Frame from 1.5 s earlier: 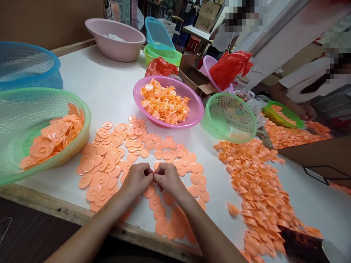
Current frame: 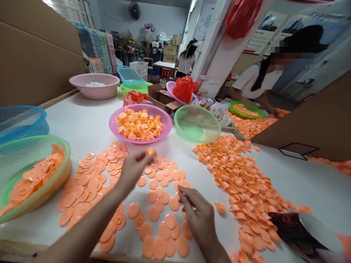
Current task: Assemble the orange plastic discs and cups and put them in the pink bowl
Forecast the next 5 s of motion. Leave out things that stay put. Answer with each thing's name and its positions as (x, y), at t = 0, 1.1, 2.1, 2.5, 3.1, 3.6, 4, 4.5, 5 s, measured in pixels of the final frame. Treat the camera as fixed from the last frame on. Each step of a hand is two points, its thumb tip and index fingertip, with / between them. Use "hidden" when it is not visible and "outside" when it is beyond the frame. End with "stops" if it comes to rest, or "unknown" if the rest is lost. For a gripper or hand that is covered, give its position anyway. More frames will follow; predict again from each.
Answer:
orange plastic cup: (220, 208) (164, 198) (140, 201) (138, 202) (143, 181) hidden hidden hidden hidden
orange plastic disc: (133, 210) (141, 207) (139, 199) (136, 201) hidden hidden hidden hidden hidden
left hand: (155, 154)/(155, 156) (137, 209)/(142, 204) (138, 197)/(137, 206) (136, 199)/(140, 206) (108, 212)/(115, 202) (121, 221)/(122, 190) (146, 228)/(142, 189) (141, 236)/(145, 199) (131, 220)/(135, 194)
right hand: (182, 197)/(177, 189) (163, 200)/(161, 201) (144, 200)/(143, 203) (141, 200)/(141, 205) (142, 171)/(144, 174) (140, 224)/(136, 203) (161, 205)/(154, 193) (174, 212)/(166, 200) (171, 201)/(161, 195)

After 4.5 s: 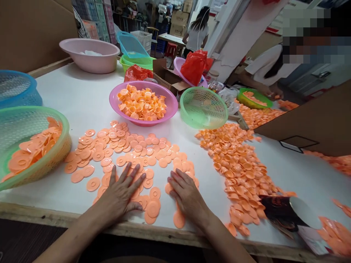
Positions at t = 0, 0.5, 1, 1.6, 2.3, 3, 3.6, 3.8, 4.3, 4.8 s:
orange plastic cup: hidden hidden hidden (221, 186) (163, 168) (150, 165) (153, 134) hidden hidden hidden
orange plastic cup: hidden hidden hidden (223, 198) (223, 198) (223, 198) (223, 198) (223, 200) (223, 205) (212, 203)
orange plastic disc: hidden (149, 165) (149, 165) (149, 165) (149, 166) (147, 163) (153, 133) hidden hidden hidden
left hand: (142, 206)/(146, 176) (133, 194)/(137, 171) (147, 188)/(149, 166) (143, 168)/(147, 163) (148, 169)/(149, 165) (147, 163)/(148, 167) (142, 162)/(145, 161) (145, 177)/(148, 176) (145, 178)/(146, 171) (144, 177)/(145, 173)
right hand: (174, 188)/(166, 178) (171, 179)/(163, 173) (225, 186)/(222, 180) (226, 184)/(223, 182) (168, 166)/(167, 167) (155, 164)/(153, 166) (158, 132)/(158, 135) unknown

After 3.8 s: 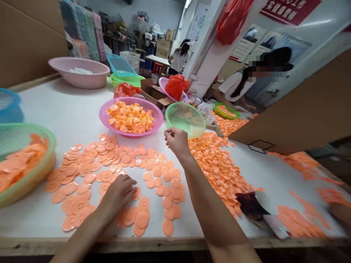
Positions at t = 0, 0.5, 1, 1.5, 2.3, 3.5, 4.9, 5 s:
orange plastic cup: (204, 201) (205, 206) (195, 204) (185, 189) (134, 184) (140, 174) hidden hidden
orange plastic disc: (137, 193) (137, 193) (137, 193) (137, 193) (133, 186) (140, 174) hidden hidden
left hand: (133, 186)/(136, 186) (134, 188)/(134, 181) (132, 187)/(133, 183) (132, 188)/(134, 185) (131, 188)/(134, 184) (142, 171)/(141, 167) (138, 195)/(142, 195) (139, 194)/(143, 195)

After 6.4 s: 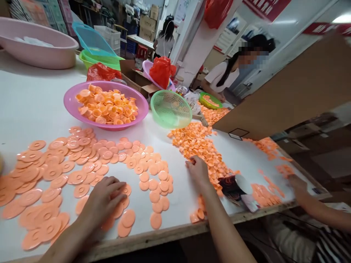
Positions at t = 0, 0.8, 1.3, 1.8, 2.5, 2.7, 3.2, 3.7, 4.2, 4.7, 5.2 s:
orange plastic cup: (192, 161) (134, 177) (132, 176) (132, 172) (125, 140) hidden hidden hidden hidden hidden hidden
orange plastic cup: hidden hidden hidden hidden hidden hidden (175, 153) (170, 156) (125, 174) (125, 172) (124, 178)
left hand: (124, 190)/(126, 188) (121, 181)/(129, 169) (124, 179)/(125, 185) (129, 174)/(132, 174) (124, 139)/(122, 139) (121, 121)/(120, 120) (120, 175)/(123, 173) (120, 178)/(123, 176) (122, 177)/(122, 178) (123, 171)/(122, 176) (121, 175)/(123, 175)
right hand: (189, 162)/(188, 161) (139, 175)/(133, 177) (138, 172)/(137, 174) (137, 172)/(135, 175) (175, 151)/(173, 151) (188, 151)/(188, 152) (183, 154)/(180, 152) (171, 153)/(170, 154) (129, 175)/(128, 174) (127, 173)/(128, 175) (138, 163)/(137, 165)

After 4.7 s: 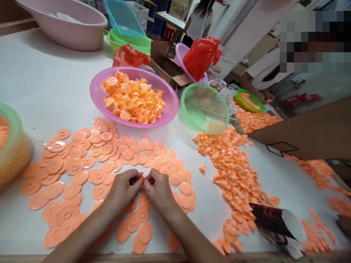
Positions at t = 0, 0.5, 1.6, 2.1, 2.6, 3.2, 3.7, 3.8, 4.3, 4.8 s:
orange plastic cup: (144, 178) (143, 185) hidden hidden hidden hidden hidden hidden hidden hidden
orange plastic cup: hidden hidden hidden (204, 179) (151, 190) (149, 188) (150, 189) (148, 190) hidden hidden
orange plastic cup: hidden hidden hidden hidden hidden hidden hidden hidden (197, 167) (153, 184)
orange plastic disc: (144, 178) (145, 191) hidden hidden hidden hidden hidden hidden hidden hidden
orange plastic disc: (145, 201) (145, 201) (145, 201) (149, 186) (148, 187) (148, 188) (150, 187) (147, 188) hidden hidden
left hand: (143, 179)/(141, 184) (140, 183)/(142, 182) (133, 198)/(144, 198) (146, 188)/(149, 182) (148, 191)/(149, 187) (146, 187)/(147, 194) (149, 188)/(147, 189) (149, 189)/(146, 187) (152, 121)/(150, 118) (135, 188)/(136, 188)
right hand: (147, 181)/(147, 185) (160, 172)/(159, 175) (200, 174)/(195, 171) (204, 176)/(200, 170) (155, 186)/(152, 183) (153, 187)/(153, 190) (187, 169)/(182, 169) (199, 167)/(195, 163) (205, 168)/(202, 168) (159, 183)/(153, 186)

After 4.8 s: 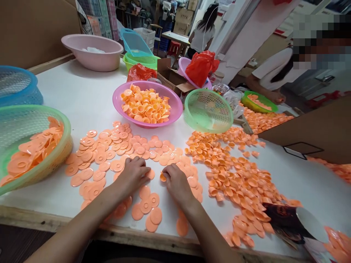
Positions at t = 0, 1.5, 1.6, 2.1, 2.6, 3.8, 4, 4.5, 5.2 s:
orange plastic cup: (163, 177) (159, 189) (161, 188) (164, 147) (164, 139) (164, 139) (164, 139) (166, 137) (172, 137)
orange plastic cup: hidden hidden hidden (212, 192) (168, 191) (157, 186) (156, 203) (157, 198) (150, 176)
orange plastic disc: hidden hidden hidden hidden (160, 190) (156, 186) (156, 205) (157, 198) (150, 174)
left hand: (147, 176)/(148, 176) (157, 189)/(154, 197) (157, 190)/(153, 198) (158, 166)/(160, 162) (155, 190)/(159, 188) (156, 184)/(155, 189) (154, 183)/(153, 188) (155, 194)/(152, 200) (151, 171)/(151, 168)
right hand: (167, 173)/(162, 175) (162, 190)/(163, 197) (161, 189)/(161, 196) (217, 191)/(210, 187) (172, 188)/(170, 192) (161, 188)/(160, 193) (163, 179)/(161, 186) (166, 140)/(164, 137) (173, 138)/(172, 141)

